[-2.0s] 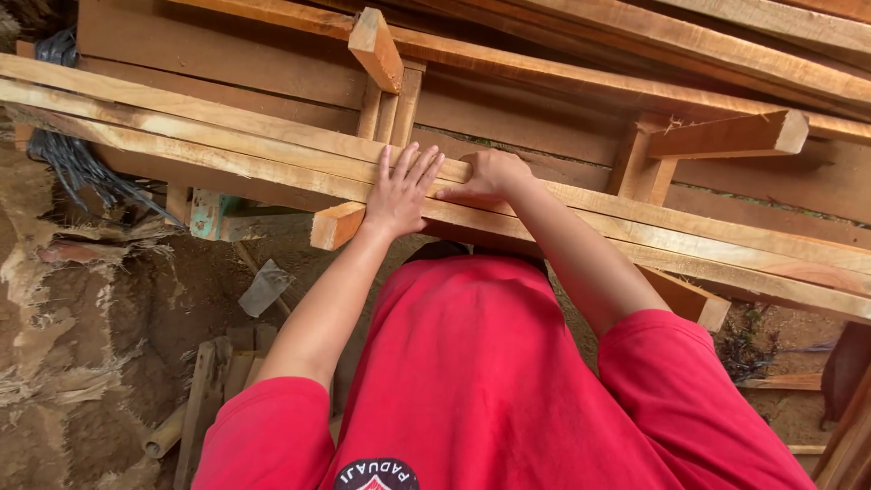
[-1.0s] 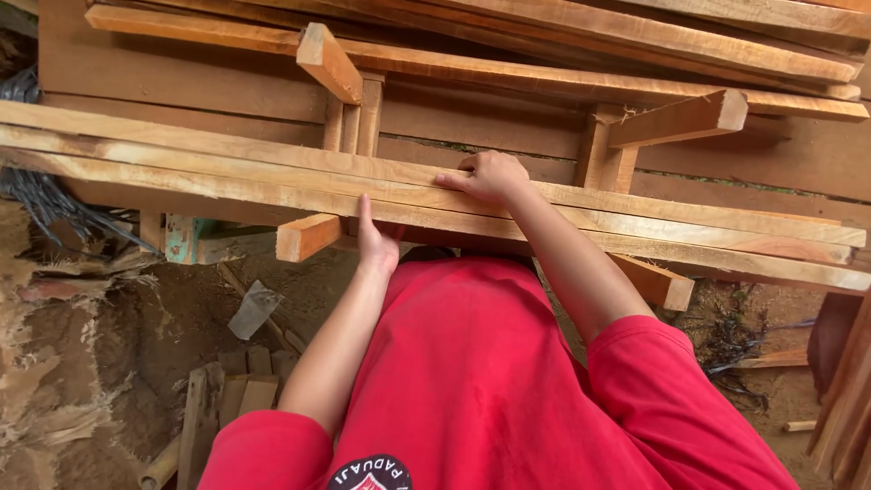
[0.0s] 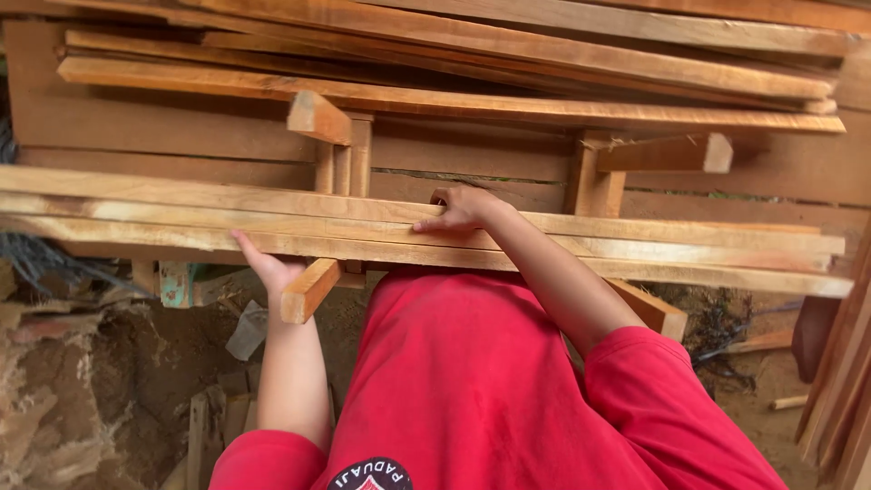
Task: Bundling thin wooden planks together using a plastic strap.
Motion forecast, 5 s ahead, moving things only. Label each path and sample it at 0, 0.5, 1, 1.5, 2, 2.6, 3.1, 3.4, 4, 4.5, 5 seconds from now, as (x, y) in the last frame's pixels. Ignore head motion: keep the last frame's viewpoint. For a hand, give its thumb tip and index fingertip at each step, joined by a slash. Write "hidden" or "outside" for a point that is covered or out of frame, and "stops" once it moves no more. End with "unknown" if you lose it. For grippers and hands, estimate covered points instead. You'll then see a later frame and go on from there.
bundle of pale wooden planks: (442, 234) (446, 232) (451, 232) (452, 246) (459, 249) (451, 237) (450, 198) (450, 192) (449, 197) (447, 192) (443, 192)
left hand: (228, 223)/(258, 220) (224, 219)/(250, 219) (243, 204)/(240, 229) (464, 295)/(447, 208) (459, 280)/(458, 215) (373, 237)/(363, 246) (370, 182)/(363, 195) (382, 180)/(365, 198) (365, 166)/(364, 202) (372, 161)/(370, 191) (352, 180)/(361, 188)
right hand: (414, 231)/(434, 209) (390, 228)/(414, 207) (428, 227)/(438, 202) (490, 288)/(505, 212) (487, 288)/(503, 221) (568, 251)/(538, 262) (595, 201)/(557, 201) (572, 209)/(530, 216) (470, 184)/(488, 161) (464, 186)/(488, 163) (439, 201)/(458, 172)

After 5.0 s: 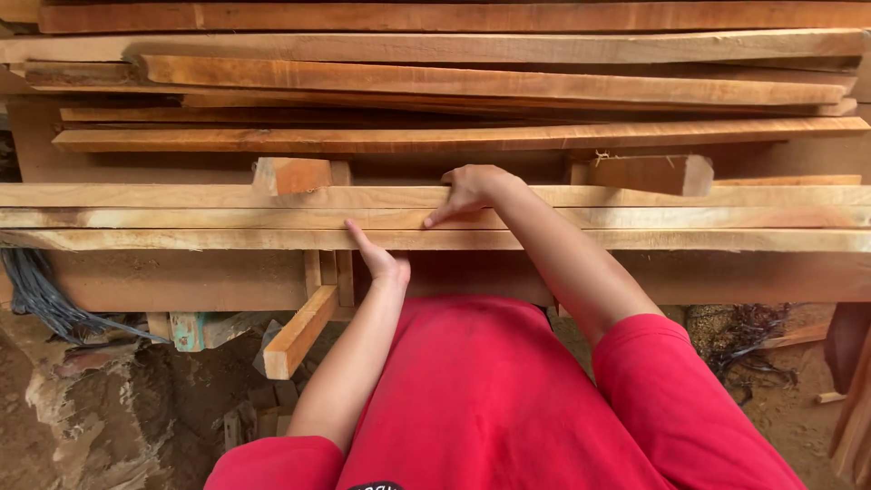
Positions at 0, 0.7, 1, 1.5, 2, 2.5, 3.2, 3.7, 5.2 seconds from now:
bundle of pale wooden planks: (433, 218) (435, 217) (436, 209) (436, 200) (441, 186) (441, 185) (447, 192) (450, 195) (404, 202)
left hand: (343, 217)/(355, 220) (351, 210)/(364, 219) (357, 202)/(375, 221) (423, 254)/(401, 194) (415, 242)/(401, 183) (447, 244)/(405, 184) (447, 237)/(407, 185) (448, 238)/(408, 187) (135, 236)/(114, 209)
right hand: (427, 228)/(447, 196) (428, 228)/(440, 188) (436, 228)/(448, 178) (463, 258)/(474, 187) (485, 258)/(496, 202) (471, 250)/(497, 199) (468, 251)/(496, 201) (467, 250)/(496, 200) (143, 229)/(141, 188)

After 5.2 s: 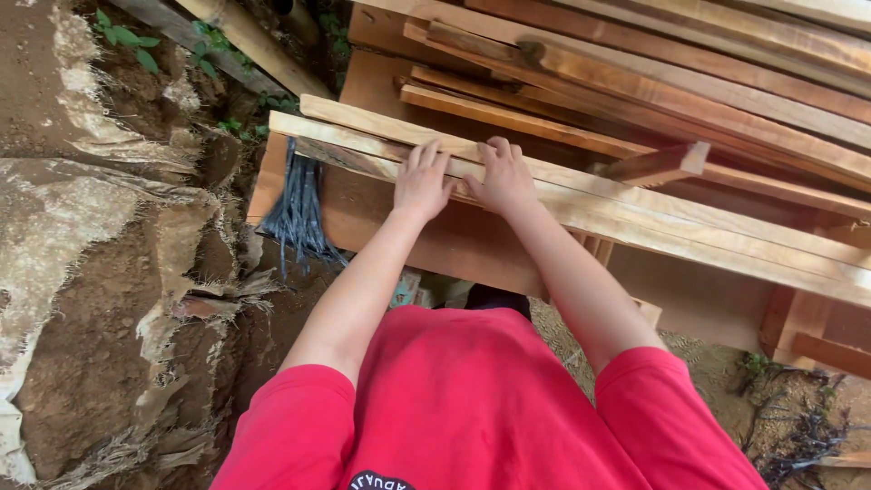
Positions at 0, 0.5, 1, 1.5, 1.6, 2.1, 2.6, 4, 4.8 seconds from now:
bundle of pale wooden planks: (667, 231) (660, 225) (660, 225) (660, 225) (660, 225) (689, 236) (677, 239) (700, 249) (700, 249)
dark plastic strap: hidden hidden (310, 216) (477, 187) (537, 178) (592, 252) (602, 244) (613, 251) (595, 207)
left hand: (452, 185)/(447, 156) (315, 183)/(307, 174) (320, 207)/(316, 208) (450, 251)/(447, 245) (459, 244)/(455, 240) (491, 202)/(513, 210) (505, 215)/(526, 199) (560, 258)/(552, 260) (594, 246)/(607, 251)
right hand: (467, 182)/(482, 147) (417, 178)/(413, 161) (332, 202)/(340, 195) (449, 149)/(450, 148) (509, 136)/(509, 134) (562, 155)/(560, 172) (559, 148)/(568, 174) (646, 253)/(633, 232) (621, 169)/(607, 175)

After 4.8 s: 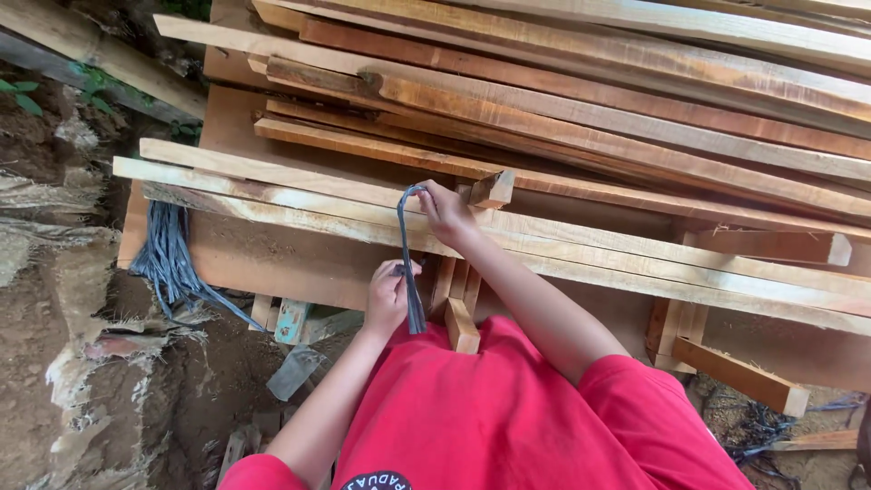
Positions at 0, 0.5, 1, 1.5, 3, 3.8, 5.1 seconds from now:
dark plastic strap: (404, 231) (398, 201) (408, 196) (422, 196) (410, 211) (430, 210) (425, 206)
left hand: (409, 271)/(422, 274) (415, 217)/(426, 219) (422, 211)/(427, 206) (435, 194)/(427, 209) (435, 262)/(427, 268) (434, 181)/(431, 183) (421, 210)/(422, 205)
right hand: (423, 192)/(414, 197) (414, 194)/(392, 182) (433, 205)/(431, 205) (424, 216)/(427, 219) (423, 193)/(415, 187) (427, 197)/(430, 203) (432, 201)/(432, 193)

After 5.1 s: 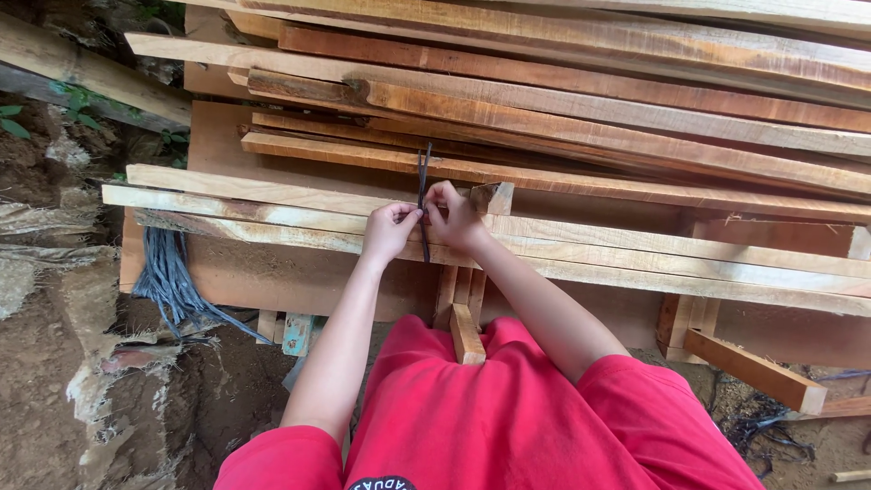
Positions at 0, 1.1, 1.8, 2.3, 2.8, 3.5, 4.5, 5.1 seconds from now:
dark plastic strap: (422, 211) (425, 215) (423, 224) (422, 224) (426, 227) (422, 233) (429, 214) (429, 216)
left hand: (418, 215)/(419, 209) (420, 218)/(422, 212) (421, 216)/(418, 212) (426, 232)/(415, 252) (426, 246)/(423, 271) (418, 212)/(424, 242) (429, 215)/(429, 232) (428, 218)/(422, 240)
right hand: (429, 205)/(428, 197) (433, 220)/(422, 193) (443, 223)/(445, 224) (435, 173)/(424, 197) (432, 170)/(438, 184) (432, 180)/(435, 180) (436, 160)/(427, 176) (433, 160)/(436, 172)

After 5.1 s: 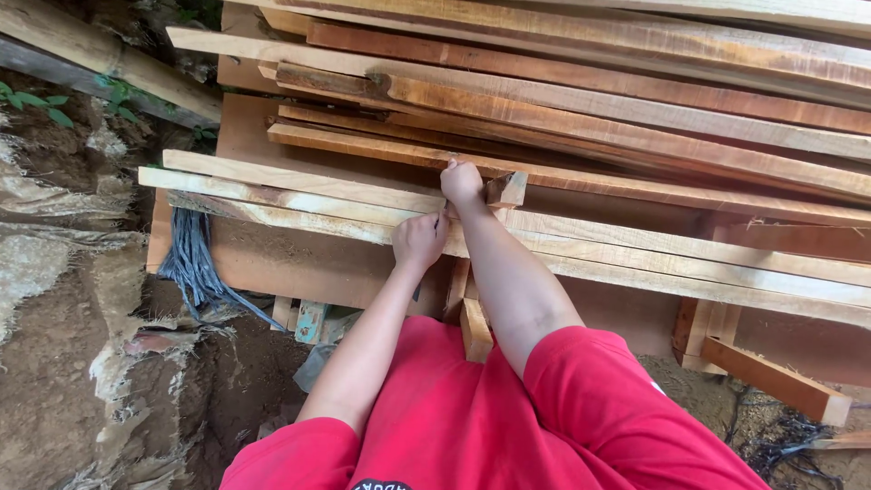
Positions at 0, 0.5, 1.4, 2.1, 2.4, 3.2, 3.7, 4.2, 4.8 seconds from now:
left hand: (442, 213)/(435, 235) (443, 219)/(436, 237) (444, 221)/(439, 239) (445, 219)/(442, 234) (446, 219)/(444, 235) (446, 218)/(443, 235) (445, 212)/(442, 231) (444, 212)/(443, 230) (429, 197)/(427, 199)
right hand: (451, 161)/(453, 173) (454, 153)/(451, 173) (457, 154)/(453, 175) (458, 150)/(451, 171) (457, 151)/(451, 172) (456, 151)/(449, 172) (450, 148)/(446, 165) (450, 149)/(440, 175) (438, 178)/(439, 169)

